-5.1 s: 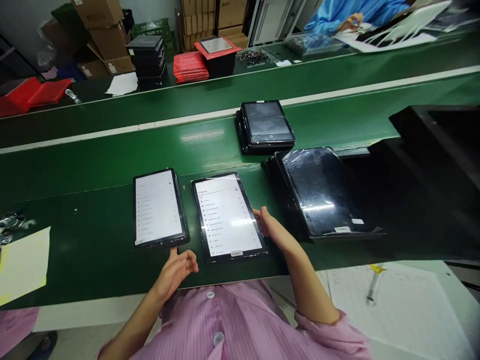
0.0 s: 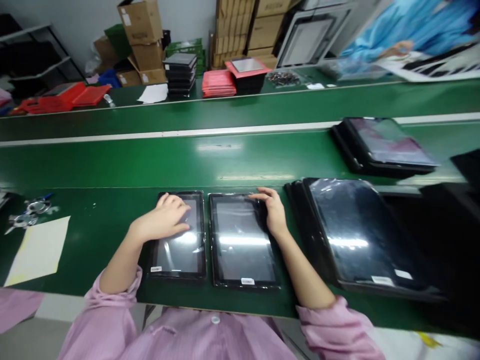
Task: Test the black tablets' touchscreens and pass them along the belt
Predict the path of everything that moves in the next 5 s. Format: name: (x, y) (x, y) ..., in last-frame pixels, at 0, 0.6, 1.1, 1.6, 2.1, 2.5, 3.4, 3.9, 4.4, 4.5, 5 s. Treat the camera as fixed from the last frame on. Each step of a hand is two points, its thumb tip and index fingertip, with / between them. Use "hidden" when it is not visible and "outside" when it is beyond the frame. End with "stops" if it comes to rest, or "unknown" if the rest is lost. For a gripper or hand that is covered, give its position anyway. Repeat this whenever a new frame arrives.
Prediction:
left hand: (189, 226)/(192, 214) (188, 213)/(189, 199) (201, 187)/(202, 188) (207, 182)/(201, 195) (209, 196)/(210, 192) (201, 196)/(205, 185) (188, 193)/(194, 178) (187, 229)/(200, 194) (194, 223)/(202, 202) (194, 224)/(200, 210) (192, 224)/(200, 208)
right hand: (268, 197)/(250, 197) (266, 199)/(247, 198) (272, 195)/(254, 190) (266, 192)/(253, 196) (271, 190)/(255, 193) (276, 191)/(257, 192) (250, 212)/(258, 187) (266, 231)/(251, 232) (262, 220)/(262, 215) (259, 222)/(260, 215) (259, 223)/(260, 213)

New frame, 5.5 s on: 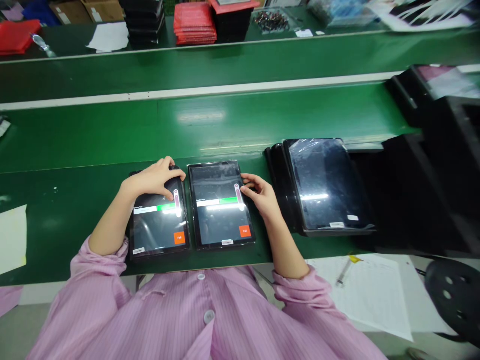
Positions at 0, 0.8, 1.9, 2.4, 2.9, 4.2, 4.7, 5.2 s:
left hand: (174, 197)/(182, 181) (130, 177)/(136, 174) (135, 177)/(134, 166) (133, 174)/(136, 170) (134, 177)/(134, 168) (134, 235)/(118, 208) (184, 187)/(182, 174) (187, 185)/(184, 173)
right hand: (240, 189)/(240, 177) (240, 188)/(241, 176) (240, 187)/(245, 172) (249, 179)/(249, 174) (250, 179)/(249, 174) (217, 252)/(212, 234) (241, 174)/(238, 167) (239, 177)/(241, 171)

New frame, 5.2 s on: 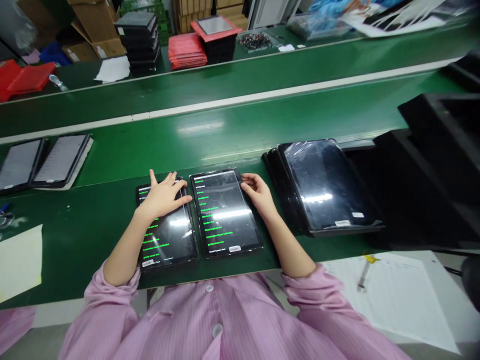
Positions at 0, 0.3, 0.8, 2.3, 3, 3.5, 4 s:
black tablet with white label: (225, 212) (225, 213) (226, 215) (183, 146) stops
black tablet with white label: (166, 222) (166, 222) (166, 222) (192, 204) (174, 114) stops
black tablet with white label: (61, 160) (61, 160) (61, 160) (61, 160) (61, 160) (102, 153) (114, 144)
left hand: (190, 195)/(187, 184) (182, 204)/(174, 179) (152, 248)/(137, 220) (179, 241)/(158, 209) (171, 161)/(165, 148) (80, 174)/(86, 167) (111, 161)/(115, 154)
right hand: (240, 183)/(241, 177) (240, 184)/(241, 179) (249, 202)/(247, 198) (225, 257)/(226, 257) (203, 173)/(199, 165) (201, 180)/(198, 175) (202, 180)/(199, 174)

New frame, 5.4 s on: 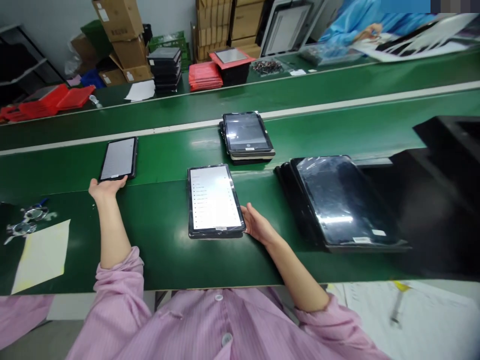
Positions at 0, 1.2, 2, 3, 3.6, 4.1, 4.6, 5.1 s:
black tablet with white label: (215, 200) (240, 226) (235, 229) stops
black tablet with white label: (119, 159) (173, 213) (175, 228) (176, 227) (176, 229) (177, 234) (176, 226) (175, 233)
left hand: (95, 180)/(109, 168) (172, 271)/(182, 252) (153, 196)/(155, 184) (157, 236)/(151, 195) (159, 228)/(148, 193) (160, 218)/(147, 193) stops
right hand: (243, 202)/(226, 211) (267, 228)/(262, 221) (238, 244)/(232, 226) (235, 251)/(228, 236) (250, 236)/(243, 225) (232, 243)/(226, 222) (230, 219)/(227, 194) (264, 179)/(254, 172)

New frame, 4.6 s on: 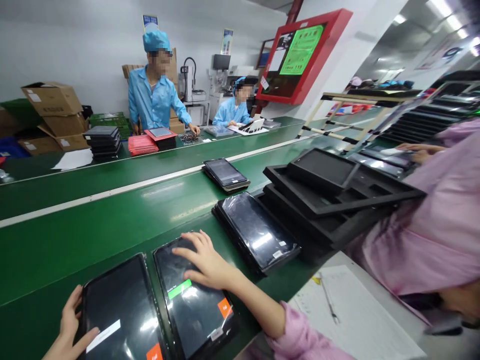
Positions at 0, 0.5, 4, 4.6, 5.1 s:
black tablet with white label: (122, 320) (121, 336) (136, 270) (136, 270) (126, 331)
right hand: (180, 280)/(173, 251) (202, 225)/(194, 219) (278, 243)/(273, 251) (264, 241)/(260, 242) (260, 250)/(254, 256)

